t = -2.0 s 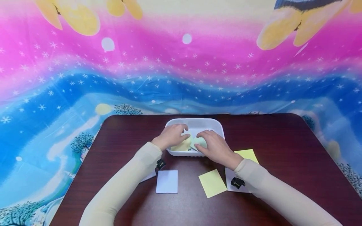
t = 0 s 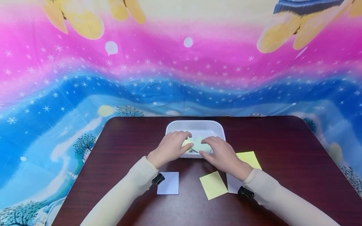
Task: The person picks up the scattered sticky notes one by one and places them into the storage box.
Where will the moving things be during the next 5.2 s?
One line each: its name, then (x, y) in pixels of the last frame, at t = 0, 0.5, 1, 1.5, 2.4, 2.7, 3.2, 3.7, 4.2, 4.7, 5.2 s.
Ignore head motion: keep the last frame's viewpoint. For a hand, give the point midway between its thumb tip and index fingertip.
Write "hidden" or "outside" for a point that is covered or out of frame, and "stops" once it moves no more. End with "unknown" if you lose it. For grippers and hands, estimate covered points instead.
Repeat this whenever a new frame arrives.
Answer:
left hand: (194, 141) (195, 144) (198, 148) (200, 151) (207, 158) (209, 160) (212, 162) (215, 164) (217, 167) (220, 171) (219, 175)
right hand: (202, 148) (204, 152) (206, 155) (210, 156) (219, 157) (223, 155) (228, 154) (233, 154) (237, 154) (241, 156) (244, 157)

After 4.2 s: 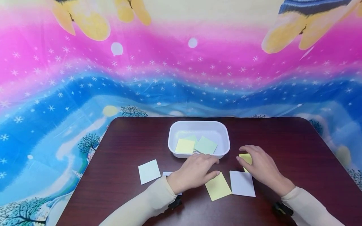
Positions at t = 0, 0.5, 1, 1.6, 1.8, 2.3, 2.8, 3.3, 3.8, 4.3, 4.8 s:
left hand: (221, 168) (223, 172) (223, 176) (225, 177) (225, 177) (225, 177) (225, 177) (226, 177) (226, 175) (228, 172) (229, 168)
right hand: (241, 155) (245, 157) (249, 158) (249, 162) (249, 162) (249, 162) (251, 162) (252, 159) (252, 157) stops

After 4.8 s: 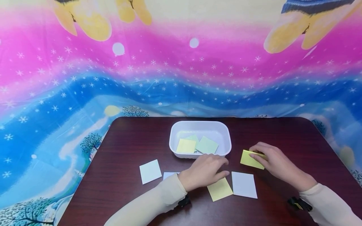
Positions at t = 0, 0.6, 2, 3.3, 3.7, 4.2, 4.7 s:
bright yellow sticky note pad: (253, 159) (251, 159) (249, 157) (242, 155) (240, 154) (238, 152) (232, 150)
left hand: (230, 169) (229, 166) (222, 159) (214, 154) (211, 154) (207, 152) (204, 151)
right hand: (252, 156) (250, 155) (248, 155) (242, 152) (239, 151) (238, 150) (230, 148)

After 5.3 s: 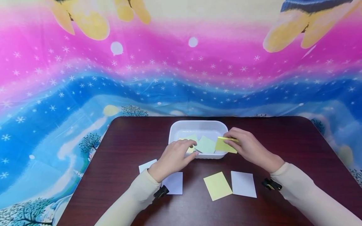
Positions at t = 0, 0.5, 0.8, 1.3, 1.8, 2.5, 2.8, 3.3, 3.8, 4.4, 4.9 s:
bright yellow sticky note pad: (227, 145) (223, 142) (220, 141) (218, 142) (214, 142) (210, 144) stops
left hand: (199, 149) (197, 148) (196, 148) (195, 147) (192, 145) (189, 144) stops
right hand: (226, 142) (222, 139) (220, 137) (217, 139) (212, 138) (209, 141) (208, 142) (207, 143) (207, 141) (206, 141) (205, 139)

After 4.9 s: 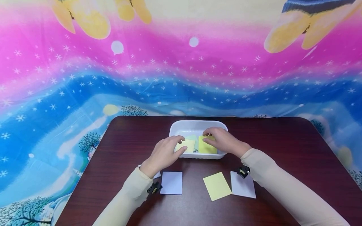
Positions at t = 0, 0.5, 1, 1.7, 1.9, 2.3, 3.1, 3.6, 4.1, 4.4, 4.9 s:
left hand: (188, 145) (189, 142) (190, 142) (190, 143) (190, 143) (189, 145) (187, 148) (186, 149) (185, 150) (184, 151) (182, 153)
right hand: (205, 139) (205, 139) (204, 139) (202, 141) (202, 141) (202, 144) (201, 148) (199, 154) (198, 157) (197, 160) (194, 166)

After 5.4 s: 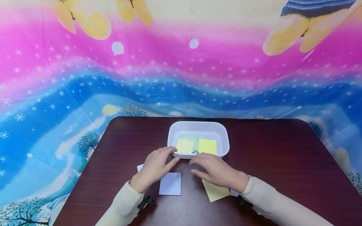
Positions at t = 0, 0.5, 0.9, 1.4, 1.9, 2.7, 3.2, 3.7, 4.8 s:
left hand: (179, 155) (177, 156) (174, 157) (170, 157) (167, 159) (162, 161) (157, 162) (156, 168) (153, 170)
right hand: (192, 169) (191, 172) (190, 174) (188, 176) (185, 176) (183, 177) (181, 176) unknown

